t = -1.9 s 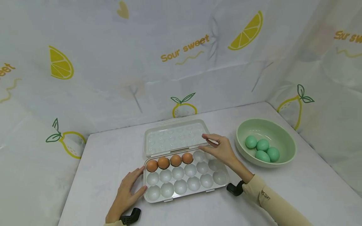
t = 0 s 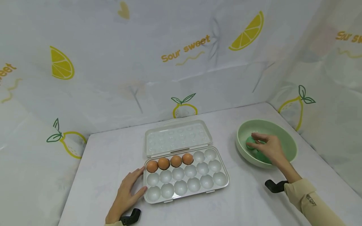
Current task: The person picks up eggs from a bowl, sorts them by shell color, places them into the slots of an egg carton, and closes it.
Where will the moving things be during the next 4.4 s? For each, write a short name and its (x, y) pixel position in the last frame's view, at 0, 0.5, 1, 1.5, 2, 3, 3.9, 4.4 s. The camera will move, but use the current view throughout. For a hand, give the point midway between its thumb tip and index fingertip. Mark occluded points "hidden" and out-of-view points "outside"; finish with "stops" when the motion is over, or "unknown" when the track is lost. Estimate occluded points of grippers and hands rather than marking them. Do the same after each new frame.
green egg: (251, 143) (246, 140) (246, 143) (246, 143) (245, 139) (234, 134) (190, 151) (166, 164)
right hand: (254, 140) (251, 142) (248, 143) (247, 145) (248, 140) (237, 134) (192, 152) (168, 166)

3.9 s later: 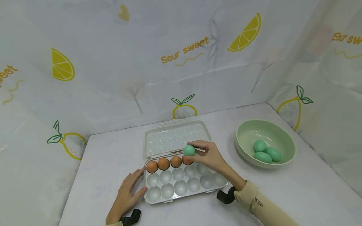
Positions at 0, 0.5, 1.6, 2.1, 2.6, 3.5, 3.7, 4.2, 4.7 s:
green egg: (189, 151) (166, 164) (153, 180) stops
right hand: (191, 152) (168, 166) (154, 181) (154, 182) (153, 180) (162, 166) (167, 164) (184, 155) (202, 147)

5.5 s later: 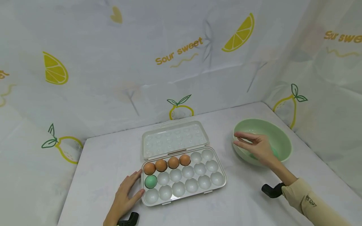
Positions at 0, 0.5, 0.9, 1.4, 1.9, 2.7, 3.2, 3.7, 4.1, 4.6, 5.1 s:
green egg: (259, 156) (259, 156) (259, 156) (257, 156) (254, 154) (252, 150) (253, 141) (239, 135) (225, 140) (210, 145) (192, 154)
right hand: (241, 140) (261, 142) (263, 149) (259, 155) (255, 156) (253, 151) (256, 140) (244, 135) (230, 139) (213, 146) (194, 156)

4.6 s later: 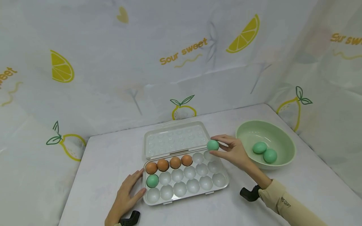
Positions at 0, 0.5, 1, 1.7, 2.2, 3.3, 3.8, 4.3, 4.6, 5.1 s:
green egg: (213, 146) (194, 154) (171, 169) (165, 177) stops
right hand: (216, 146) (197, 156) (172, 171) (166, 178) (166, 180) (168, 173) (183, 161) (200, 152) (211, 149) (220, 148)

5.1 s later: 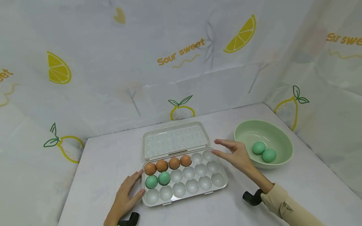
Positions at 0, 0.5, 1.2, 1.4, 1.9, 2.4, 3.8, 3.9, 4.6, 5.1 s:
green egg: (259, 148) (259, 148) (259, 148) (259, 148) (259, 148) (259, 148) (250, 147) (249, 146) (243, 141) (229, 142)
right hand: (219, 148) (230, 144) (248, 141) (254, 140) (266, 141) (262, 146) (250, 148) (250, 147) (245, 142) (232, 143)

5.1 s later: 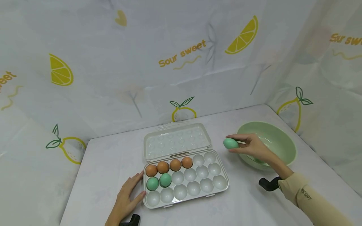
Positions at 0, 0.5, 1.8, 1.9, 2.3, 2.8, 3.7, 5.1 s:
green egg: (231, 144) (217, 147) (189, 157) (188, 158) (181, 163) (177, 168) (177, 177) (177, 178)
right hand: (234, 145) (219, 148) (190, 158) (189, 159) (183, 165) (179, 170) (178, 180) (187, 162)

